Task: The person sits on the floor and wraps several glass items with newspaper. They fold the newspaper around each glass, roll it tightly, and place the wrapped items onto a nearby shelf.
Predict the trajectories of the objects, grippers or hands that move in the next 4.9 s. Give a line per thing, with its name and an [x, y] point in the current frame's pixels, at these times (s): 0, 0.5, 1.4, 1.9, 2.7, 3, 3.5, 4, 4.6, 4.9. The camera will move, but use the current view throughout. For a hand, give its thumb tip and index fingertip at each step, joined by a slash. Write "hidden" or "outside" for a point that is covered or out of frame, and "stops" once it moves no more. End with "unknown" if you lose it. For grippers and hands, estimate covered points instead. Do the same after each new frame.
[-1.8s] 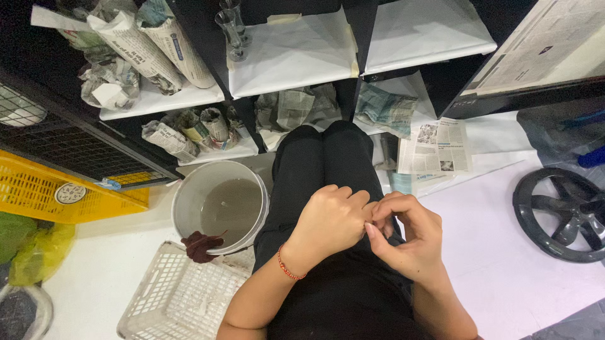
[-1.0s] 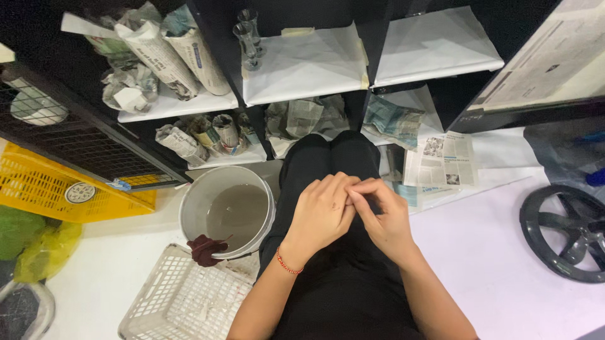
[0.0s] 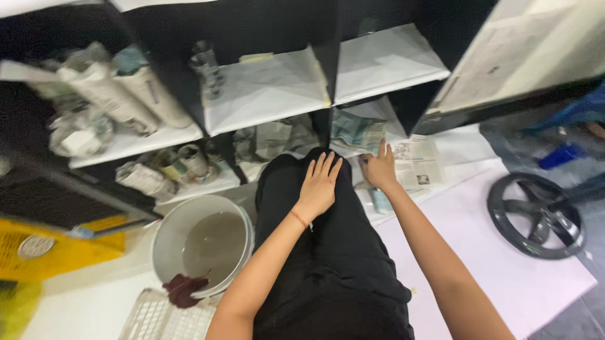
newspaper sheet with yellow photo: [359, 130] [373, 130] [404, 172] [321, 217] [276, 226] [289, 216] [292, 195] [303, 200] [329, 208] [330, 210]
left hand: [329, 186]/[340, 158] [366, 170]/[374, 147] [357, 151]/[355, 150] [262, 196]/[272, 185] [254, 206]/[249, 186] [263, 192]/[265, 188] [276, 182]/[276, 175] [271, 188]/[269, 178] [289, 207]/[291, 204] [290, 210]/[290, 205]
right hand: [363, 164]/[361, 153] [380, 156]/[380, 140] [425, 176]/[428, 163] [355, 173]/[364, 181] [309, 185]/[318, 155] [328, 206]/[349, 163] [327, 228]/[344, 198] [359, 207]/[354, 207] [367, 209]/[379, 191] [366, 204]/[380, 191]

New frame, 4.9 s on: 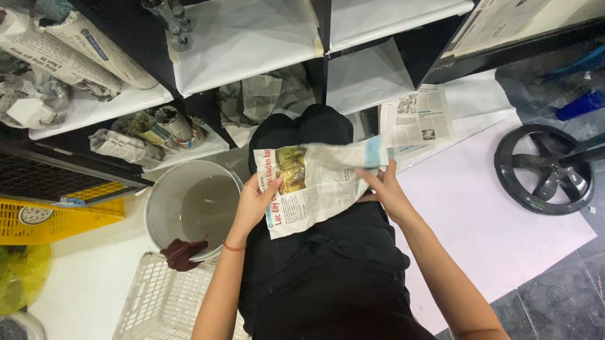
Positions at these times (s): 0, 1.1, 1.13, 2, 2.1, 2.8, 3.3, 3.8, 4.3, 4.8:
newspaper sheet with yellow photo: [317, 182] [322, 192] [322, 190] [321, 198] [322, 197] [327, 207] [338, 208] [353, 202] [351, 187] [328, 189]
left hand: [279, 180]/[280, 174] [270, 190]/[252, 194] [269, 190]/[254, 188] [346, 173]/[346, 169] [351, 173]/[349, 172] [347, 178]/[347, 175] [312, 189]/[311, 187] [282, 189]/[278, 189] [264, 171]/[256, 155] [265, 166]/[262, 159]
right hand: [361, 170]/[376, 156] [369, 180]/[382, 179] [369, 180]/[383, 178] [357, 187]/[369, 173] [357, 188]/[374, 173] [371, 172]/[371, 172] [408, 167]/[408, 168] [434, 161]/[433, 163] [444, 169]/[443, 173] [372, 165]/[387, 148]

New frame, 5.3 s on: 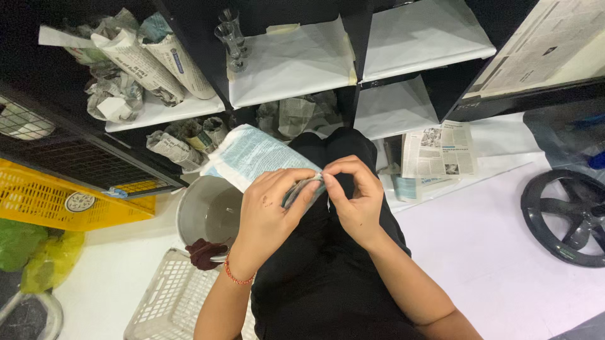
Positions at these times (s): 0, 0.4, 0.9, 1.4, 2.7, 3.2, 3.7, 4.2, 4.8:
newspaper sheet with yellow photo: [260, 159] [297, 173] [299, 211] [290, 201] [273, 178] [224, 138] [256, 203] [318, 222] [317, 233]
left hand: [317, 186]/[312, 178] [310, 188]/[308, 184] [299, 180]/[297, 175] [284, 158]/[280, 154] [224, 100]/[218, 100] [265, 143]/[264, 144] [317, 206]/[317, 208] [319, 210]/[320, 210] [312, 204]/[314, 205]
right hand: [326, 176]/[329, 172] [322, 184]/[325, 180] [319, 195]/[322, 194] [322, 198]/[324, 201] [347, 221]/[348, 223] [338, 210]/[345, 198] [326, 211]/[318, 184] [331, 216]/[336, 210] [326, 207]/[328, 202]

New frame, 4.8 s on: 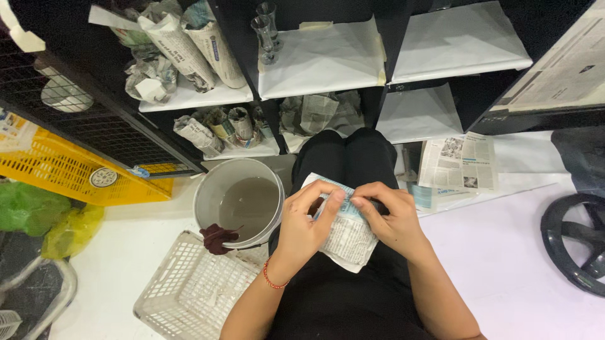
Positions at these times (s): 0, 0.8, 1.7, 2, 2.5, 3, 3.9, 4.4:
newspaper sheet with yellow photo: [342, 225] [279, 222] [342, 253] [346, 250] [333, 214] [348, 214] [371, 191] [370, 193]
left hand: [342, 195]/[343, 197] [343, 210]/[339, 209] [347, 207]/[350, 200] [356, 210]/[352, 205] [360, 215]/[360, 209] [361, 212]/[359, 176] [375, 148]/[378, 128] [387, 174]/[389, 150]
right hand: [354, 200]/[355, 196] [347, 220]/[349, 200] [366, 212]/[366, 202] [367, 213]/[369, 209] [372, 217]/[374, 214] [363, 222]/[370, 208] [414, 163]/[416, 162] [407, 166]/[410, 171]

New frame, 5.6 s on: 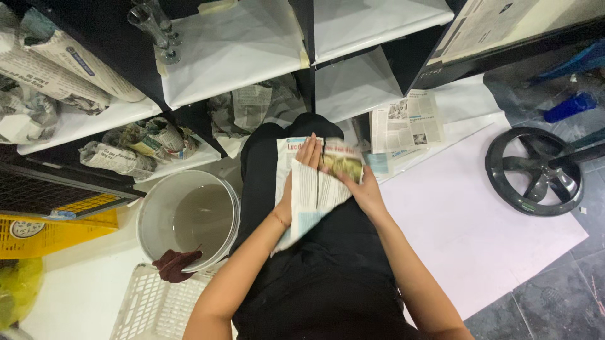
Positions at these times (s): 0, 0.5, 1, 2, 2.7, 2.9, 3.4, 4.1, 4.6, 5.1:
newspaper sheet with yellow photo: [317, 187] [330, 196] [337, 191] [342, 192] [343, 183] [342, 180] [348, 185] [358, 187] [370, 185] [377, 176]
left hand: [327, 168]/[319, 140] [328, 211]/[323, 164] [357, 219]/[325, 168] [362, 219]/[322, 168] [356, 212]/[324, 160] [353, 212]/[322, 156] [354, 221]/[321, 158] [353, 222]/[321, 159] [353, 221]/[320, 157] [342, 217]/[337, 185]
right hand: [339, 174]/[351, 168] [351, 177]/[361, 139] [356, 178]/[368, 170] [366, 170]/[368, 177] [356, 157]/[367, 154] [356, 166]/[368, 164] [364, 174]/[372, 175] [363, 185]/[370, 180] [381, 186]/[387, 188] [400, 184]/[396, 178]

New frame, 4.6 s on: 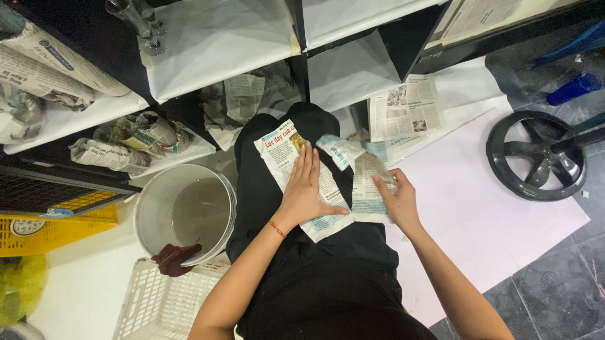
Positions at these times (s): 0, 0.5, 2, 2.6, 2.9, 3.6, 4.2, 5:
newspaper sheet with yellow photo: [364, 178] [372, 168] [275, 134] [228, 147] [185, 133] [174, 150] [207, 217] [190, 252]
torn newspaper piece with red headline: [301, 181] [292, 187] [271, 195] [184, 216] stops
small clear glass vase: [136, 25] [136, 25] [136, 25] [136, 25] [136, 25] [159, 40] [227, 171] [230, 198]
left hand: [347, 215]/[312, 150] [336, 210]/[330, 178] [277, 170]/[273, 160] [204, 133]/[191, 121] [178, 125]/[180, 122] [170, 143]/[175, 123] [230, 194]/[218, 169] [209, 240]/[206, 187]
right hand: [375, 178]/[381, 180] [394, 175]/[390, 169] [286, 119]/[294, 116] [247, 150]/[251, 144] [162, 52]/[140, 22] [179, 55]/[184, 49] [244, 166]/[243, 159] [241, 202]/[246, 197]

